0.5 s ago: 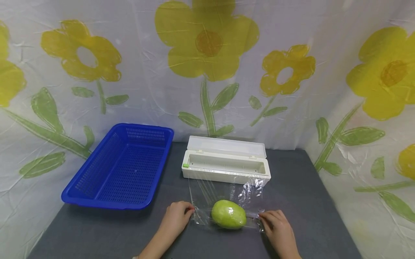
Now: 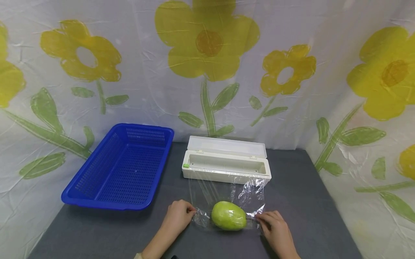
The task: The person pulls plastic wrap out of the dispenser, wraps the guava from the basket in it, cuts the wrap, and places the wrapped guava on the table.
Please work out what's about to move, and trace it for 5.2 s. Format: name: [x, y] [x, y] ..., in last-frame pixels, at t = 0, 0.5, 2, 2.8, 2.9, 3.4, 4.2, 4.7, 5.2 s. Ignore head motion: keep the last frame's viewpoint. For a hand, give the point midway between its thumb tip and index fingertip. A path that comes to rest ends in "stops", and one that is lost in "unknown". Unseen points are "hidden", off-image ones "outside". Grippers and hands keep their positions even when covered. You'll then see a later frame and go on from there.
green guava: [229, 216] [228, 217] [228, 221] [227, 220] [227, 220] [228, 216] [229, 213] [231, 210] [230, 207]
clear plastic wrap sheet: [228, 201] [228, 202] [228, 205] [228, 203] [228, 203] [228, 201] [228, 197] [229, 195] [228, 193]
left hand: [193, 211] [193, 211] [190, 215] [221, 235] [220, 233] [220, 227] [221, 217] [221, 208] [221, 205]
right hand: [253, 217] [250, 220] [254, 226] [234, 230] [233, 229] [230, 223] [233, 214] [233, 211] [227, 210]

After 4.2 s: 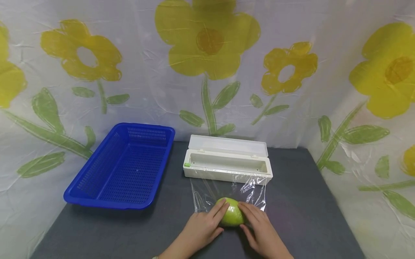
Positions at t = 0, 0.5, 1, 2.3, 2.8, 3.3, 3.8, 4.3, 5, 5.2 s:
green guava: [231, 212] [232, 209] [232, 206] [231, 200] [231, 198] [231, 197] [230, 191] [232, 188] stops
clear plastic wrap sheet: [230, 196] [230, 194] [230, 192] [229, 190] [230, 188] [230, 191] [229, 188] [229, 186] stops
left hand: [222, 216] [222, 207] [222, 204] [225, 200] [224, 196] [225, 195] [224, 189] [222, 189] [223, 186] [223, 185]
right hand: [234, 213] [234, 210] [229, 209] [230, 199] [228, 197] [230, 201] [230, 194] [230, 190] stops

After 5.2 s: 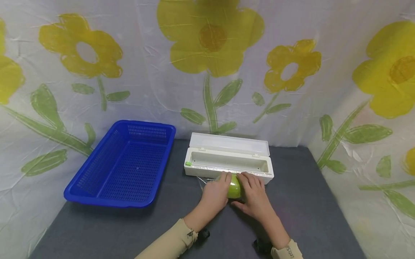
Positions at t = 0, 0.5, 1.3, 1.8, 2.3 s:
left hand: [224, 184] [224, 185] [220, 185] [213, 179] [227, 187]

